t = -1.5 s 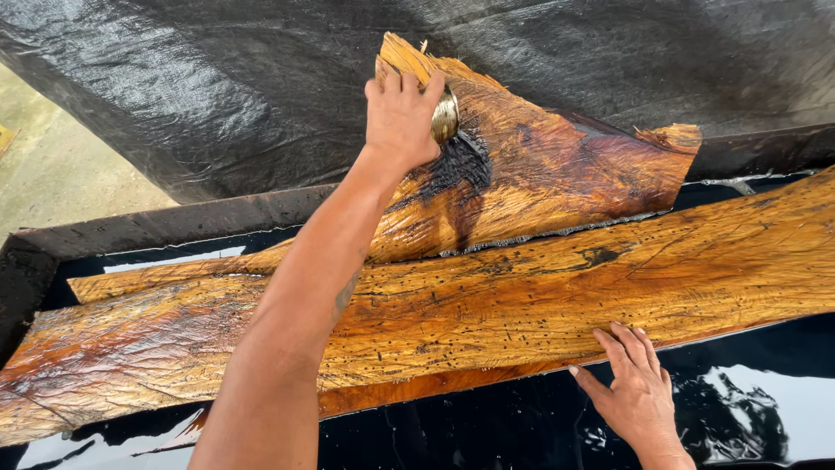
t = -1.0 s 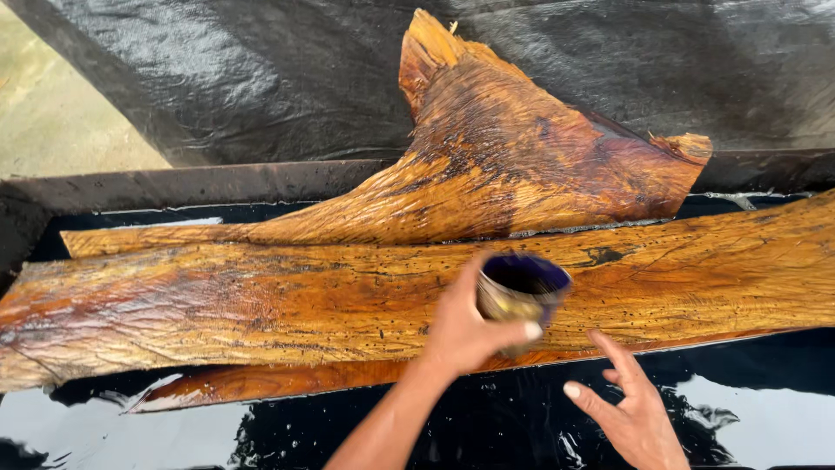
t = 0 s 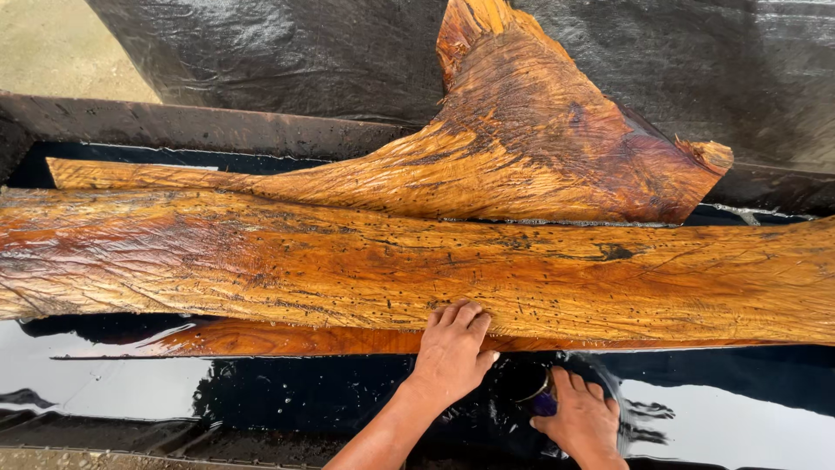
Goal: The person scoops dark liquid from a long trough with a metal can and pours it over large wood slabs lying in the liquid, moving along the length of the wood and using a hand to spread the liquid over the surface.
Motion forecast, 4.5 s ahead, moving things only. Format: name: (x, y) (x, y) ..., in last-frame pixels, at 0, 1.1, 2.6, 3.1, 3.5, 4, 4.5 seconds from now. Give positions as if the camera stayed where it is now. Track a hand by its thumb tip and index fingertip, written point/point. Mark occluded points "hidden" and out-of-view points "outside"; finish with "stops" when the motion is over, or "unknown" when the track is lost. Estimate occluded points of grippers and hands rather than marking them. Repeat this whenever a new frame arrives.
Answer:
ribbed metal can: (532, 392) (626, 192) (662, 99) (743, 142) (794, 155) (817, 168) (808, 162)
left hand: (494, 356)/(488, 313) (499, 364)/(487, 325) (504, 368)/(487, 327) (499, 369)/(486, 328) (496, 372)/(481, 330) (493, 375)/(476, 333) (491, 375)/(473, 336)
right hand: (532, 427)/(555, 369) (611, 208)/(662, 150) (634, 106)/(694, 72) (704, 147)/(779, 114) (748, 161)/outside (764, 168)/outside (755, 167)/outside

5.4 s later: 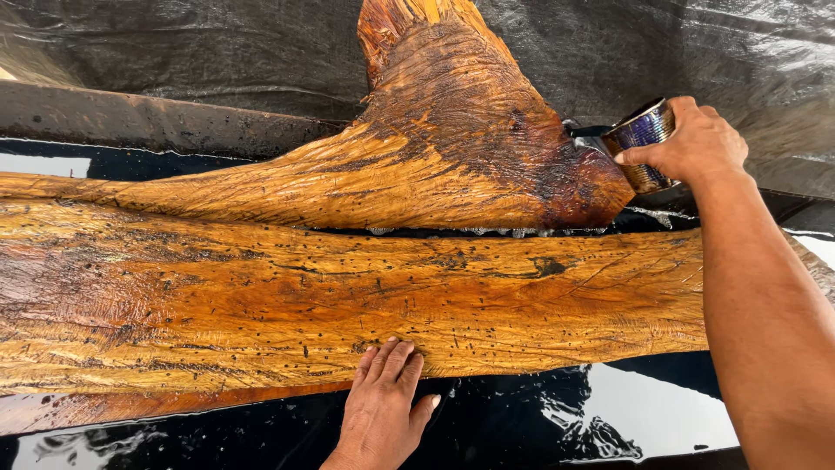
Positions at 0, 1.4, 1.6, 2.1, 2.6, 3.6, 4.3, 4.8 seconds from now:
ribbed metal can: (645, 146) (518, 398) (507, 403) (527, 426) (573, 262) (407, 154) (441, 254) (553, 384)
left hand: (432, 401)/(416, 353) (422, 381)/(410, 332) (421, 380)/(410, 334) (427, 387)/(417, 339) (445, 394)/(433, 345) (452, 368)/(450, 344) (432, 413)/(423, 360) (422, 405)/(416, 356)
right hand: (616, 162)/(671, 107) (518, 433)/(535, 379) (502, 432)/(519, 373) (521, 457)/(551, 393) (561, 283)/(609, 238) (395, 171)/(419, 116) (435, 293)/(479, 218) (542, 412)/(596, 348)

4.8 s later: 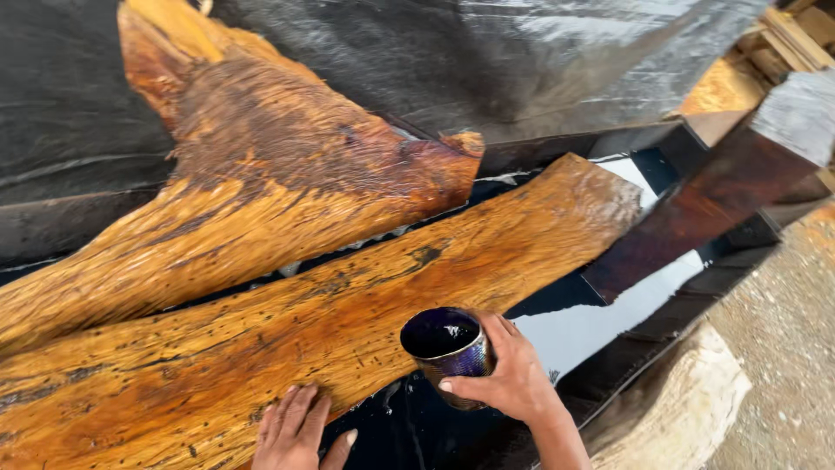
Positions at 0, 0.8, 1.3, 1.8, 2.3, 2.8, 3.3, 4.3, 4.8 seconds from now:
ribbed metal can: (449, 355) (427, 397) (360, 417) (290, 437) outside outside outside outside outside
left hand: (352, 433)/(330, 389) (347, 426)/(323, 381) (291, 452)/(252, 413) outside/(233, 459) outside/(164, 467) outside outside outside outside
right hand: (448, 383)/(470, 308) (418, 426)/(435, 340) (363, 456)/(355, 353) outside/(262, 365) outside/(172, 421) (319, 381)/(320, 317) (317, 395)/(317, 333) outside/(53, 459) outside/(68, 459)

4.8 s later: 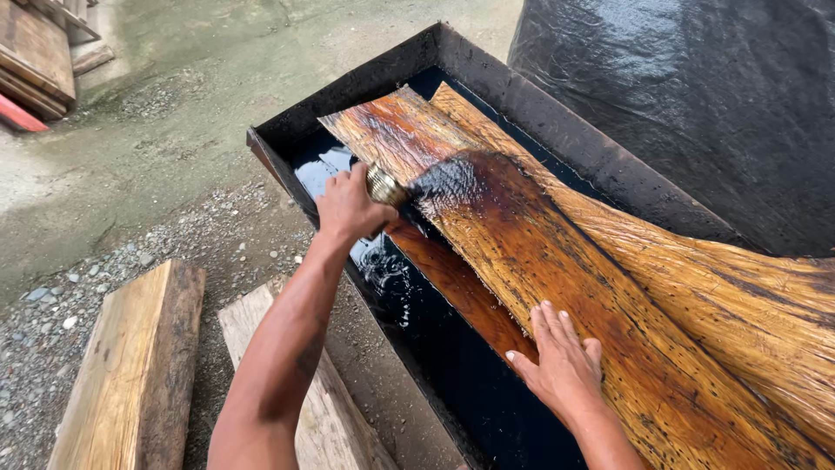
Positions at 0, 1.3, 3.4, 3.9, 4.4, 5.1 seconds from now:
ribbed metal can: (382, 187) (382, 168) hidden (633, 459) outside outside
left hand: (393, 217)/(364, 167) (376, 199)/(373, 142) unknown
right hand: (512, 357)/(540, 309) (511, 357)/(539, 311) outside outside outside outside

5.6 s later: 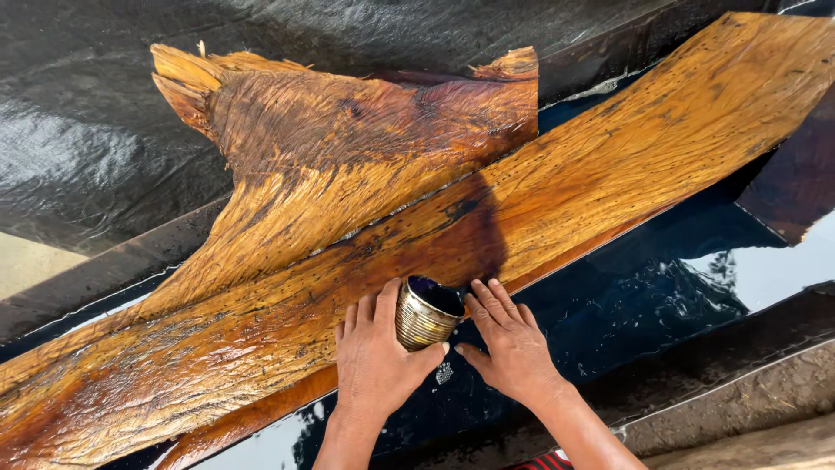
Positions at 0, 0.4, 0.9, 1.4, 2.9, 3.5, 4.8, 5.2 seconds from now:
ribbed metal can: (427, 315) (468, 294) (508, 264) (625, 185) (446, 386) (462, 364) (468, 296) (390, 344)
left hand: (439, 350)/(393, 275) (481, 333)/(431, 255) (517, 304)/(476, 220) (613, 225)/(615, 141) (452, 415)/(423, 366) (481, 395)/(429, 344) (490, 330)/(431, 259) (413, 355)/(344, 310)
right hand: (462, 349)/(469, 291) (500, 336)/(503, 278) (529, 308)/(549, 255) (547, 299)/(568, 252) (553, 289)/(568, 234) (552, 286)/(566, 235) (527, 315)/(531, 258) (525, 310)/(533, 254)

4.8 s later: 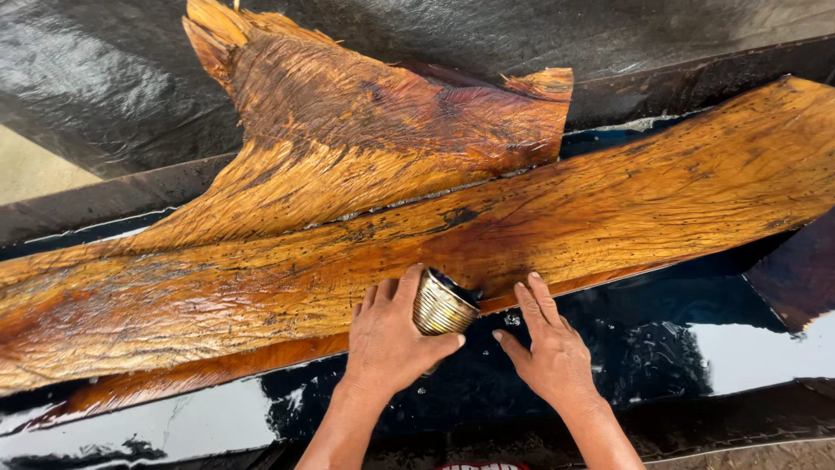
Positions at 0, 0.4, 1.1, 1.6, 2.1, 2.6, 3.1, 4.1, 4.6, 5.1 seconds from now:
ribbed metal can: (442, 305) (356, 335) (237, 362) (325, 392) (363, 394) (393, 380) (391, 378) (467, 316) (445, 315) (434, 316)
left hand: (455, 345)/(415, 260) (375, 351)/(319, 290) (257, 364)/(178, 335) (341, 423)/(290, 371) (364, 427)/(346, 369) (386, 407)/(384, 353) (405, 413)/(356, 351) (482, 355)/(438, 282) (463, 353)/(412, 281) (453, 355)/(397, 284)
right hand: (501, 337)/(519, 281) (500, 331)/(522, 278) (506, 327)/(524, 275) (513, 334)/(525, 281) (518, 342)/(527, 284) (517, 336)/(528, 282) (506, 333)/(524, 277) (508, 335)/(522, 275) stops

